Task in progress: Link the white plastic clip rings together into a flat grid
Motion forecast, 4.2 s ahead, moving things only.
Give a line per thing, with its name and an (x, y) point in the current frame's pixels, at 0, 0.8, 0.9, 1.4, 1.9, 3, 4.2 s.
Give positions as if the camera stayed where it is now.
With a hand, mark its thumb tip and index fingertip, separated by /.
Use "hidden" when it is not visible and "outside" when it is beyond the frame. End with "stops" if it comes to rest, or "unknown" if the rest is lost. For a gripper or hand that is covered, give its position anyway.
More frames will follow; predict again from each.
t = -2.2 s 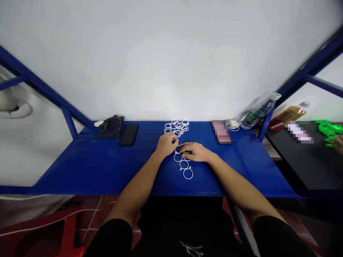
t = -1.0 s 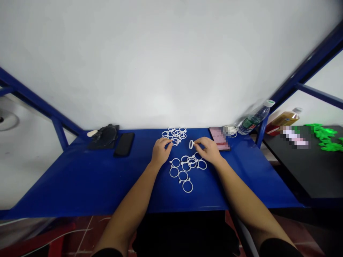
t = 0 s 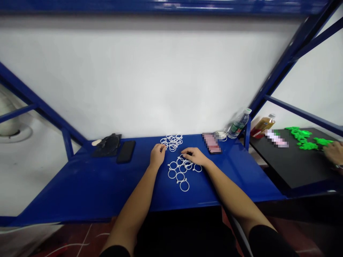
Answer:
white plastic clip ring: (165, 146) (184, 149) (183, 149) (188, 145) (189, 152) hidden hidden
white plastic clip ring: hidden hidden hidden hidden (166, 148) (183, 150) (183, 152)
left hand: (165, 148)/(166, 148) (184, 148)/(185, 146) (183, 149)/(184, 148) (172, 146)/(172, 145) (167, 149)/(168, 146) (183, 150)/(183, 152) (170, 147)/(170, 145)
right hand: (184, 156)/(182, 155) (186, 149)/(182, 149) (185, 150)/(182, 149) (191, 147)/(186, 144) (189, 153)/(185, 151) (186, 151)/(182, 151) (186, 154)/(182, 149)

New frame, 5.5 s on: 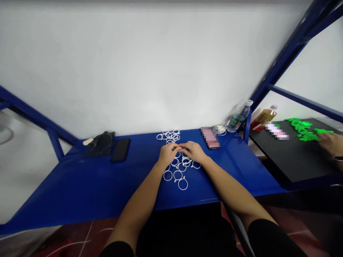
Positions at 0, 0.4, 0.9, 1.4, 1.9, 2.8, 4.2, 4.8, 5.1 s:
white plastic clip ring: (179, 148) (187, 146) (183, 152) hidden hidden hidden hidden hidden hidden
white plastic clip ring: hidden hidden hidden (170, 143) (173, 143) (181, 146) (188, 144) hidden hidden
left hand: (179, 147)/(179, 149) (168, 143)/(169, 140) (169, 146)/(169, 141) (170, 145)/(170, 141) (174, 143)/(174, 142) (181, 147)/(181, 149) (172, 145)/(173, 142) (172, 145)/(171, 147) (176, 145)/(175, 147)
right hand: (179, 150)/(177, 146) (186, 144)/(185, 144) (180, 153)/(177, 150) (179, 155)/(176, 153) (180, 150)/(177, 146) (183, 147)/(179, 146) (187, 142)/(185, 141) (186, 153)/(178, 143) (182, 148)/(178, 144)

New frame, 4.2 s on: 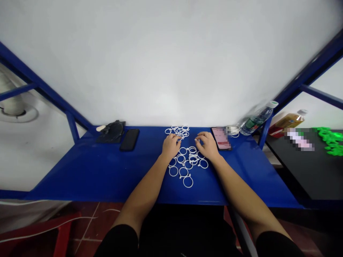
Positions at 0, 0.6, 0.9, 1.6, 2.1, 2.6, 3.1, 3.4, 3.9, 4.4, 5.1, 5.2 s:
white plastic clip ring: hidden (180, 139) (187, 140) (188, 143) (189, 144) (189, 143) hidden hidden hidden hidden hidden hidden
white plastic clip ring: hidden hidden hidden hidden hidden hidden hidden hidden (178, 132) (188, 138) stops
left hand: (180, 141)/(181, 138) (180, 142)/(179, 143) (185, 142)/(184, 144) (189, 146)/(188, 146) (189, 145)/(190, 145) (185, 141)/(185, 141) (184, 144)/(182, 146) (182, 138)/(186, 133) (178, 134)/(180, 131) (188, 141)/(185, 141) (182, 139)/(184, 139) (177, 136)/(179, 136)
right hand: (196, 140)/(194, 139) (194, 151)/(187, 140) (191, 145)/(187, 141) (192, 144)/(189, 144) (192, 144)/(188, 145) (192, 142)/(188, 140) (190, 146)/(187, 145) (190, 146)/(187, 144) (190, 146)/(187, 145) (190, 145)/(188, 139) (191, 144)/(188, 141) (192, 141)/(190, 139)

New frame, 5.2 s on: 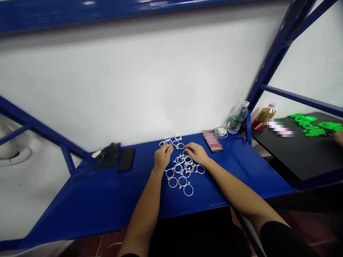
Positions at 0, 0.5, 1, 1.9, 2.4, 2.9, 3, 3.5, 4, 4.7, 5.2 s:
white plastic clip ring: (176, 143) (175, 145) (177, 150) hidden hidden hidden hidden hidden hidden hidden hidden
white plastic clip ring: (178, 137) (178, 137) (178, 137) (178, 138) (179, 142) (184, 146) (184, 148) (182, 153) hidden hidden hidden
white plastic clip ring: hidden hidden (173, 145) (173, 145) (173, 145) (173, 145) (173, 145) (173, 145) (180, 144) (179, 151) (177, 150)
left hand: (170, 147)/(172, 146) (177, 152)/(177, 152) (178, 151)/(180, 151) (177, 155)/(175, 159) (176, 153)/(176, 150) (180, 153)/(181, 149) (180, 152)/(180, 148) (184, 154)/(183, 151) (186, 162)/(184, 158) (180, 151)/(180, 152) (172, 148)/(173, 150)
right hand: (185, 149)/(183, 148) (180, 148)/(176, 146) (181, 150)/(179, 151) (182, 143)/(176, 138) (180, 145)/(177, 143) (186, 143)/(185, 143) (187, 145)/(186, 145) (184, 149)/(182, 150) (183, 148)/(177, 146) (181, 150)/(179, 150) (178, 147)/(176, 148)

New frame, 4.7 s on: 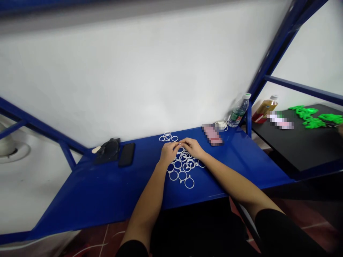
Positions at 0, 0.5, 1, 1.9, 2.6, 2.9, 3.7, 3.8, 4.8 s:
white plastic clip ring: (175, 138) (175, 138) (173, 139) (181, 145) hidden hidden hidden hidden hidden
white plastic clip ring: hidden hidden hidden (169, 137) (170, 141) (174, 138) (186, 139) (186, 139) (181, 141)
left hand: (180, 145)/(180, 145) (173, 142)/(173, 144) (172, 145)/(177, 140) (180, 143)/(182, 144) (168, 144)/(169, 142) (172, 141)/(172, 138) (180, 148)/(180, 146) (180, 148)/(181, 146) (180, 145)/(182, 144)
right hand: (181, 143)/(179, 144) (178, 141)/(176, 142) (184, 144)/(181, 142) (183, 144)/(181, 145) (185, 142)/(185, 144) (183, 144)/(180, 141) (187, 141)/(183, 139) (189, 141)/(184, 139) (182, 143)/(182, 145)

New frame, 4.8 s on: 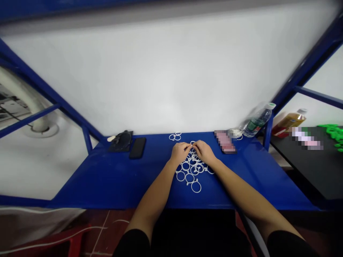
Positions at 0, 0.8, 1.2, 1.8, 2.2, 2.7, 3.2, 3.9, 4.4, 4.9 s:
white plastic clip ring: (172, 137) (179, 142) (192, 145) (194, 146) hidden hidden hidden hidden hidden hidden
white plastic clip ring: (177, 138) (177, 138) (177, 138) (177, 138) (181, 142) (197, 143) (194, 144) hidden hidden hidden
white plastic clip ring: (178, 134) (178, 134) (178, 134) (178, 134) (178, 134) (178, 134) (178, 134) (178, 134) (184, 139) (192, 143)
left hand: (191, 147)/(192, 147) (181, 141)/(181, 140) (191, 144)/(193, 145) (182, 144)/(180, 139) (183, 145)/(182, 142) (193, 149)/(200, 139) (193, 146)/(196, 140) (179, 139)/(180, 135) (180, 140)/(182, 139) (186, 141)/(189, 141)
right hand: (193, 146)/(192, 148) (193, 146)/(190, 143) (192, 148)/(190, 148) (195, 146)/(194, 146) (194, 146)/(193, 145) (196, 144)/(195, 144) (196, 144)/(194, 143) (200, 142)/(196, 141) (196, 145)/(192, 142) (192, 147)/(190, 145)

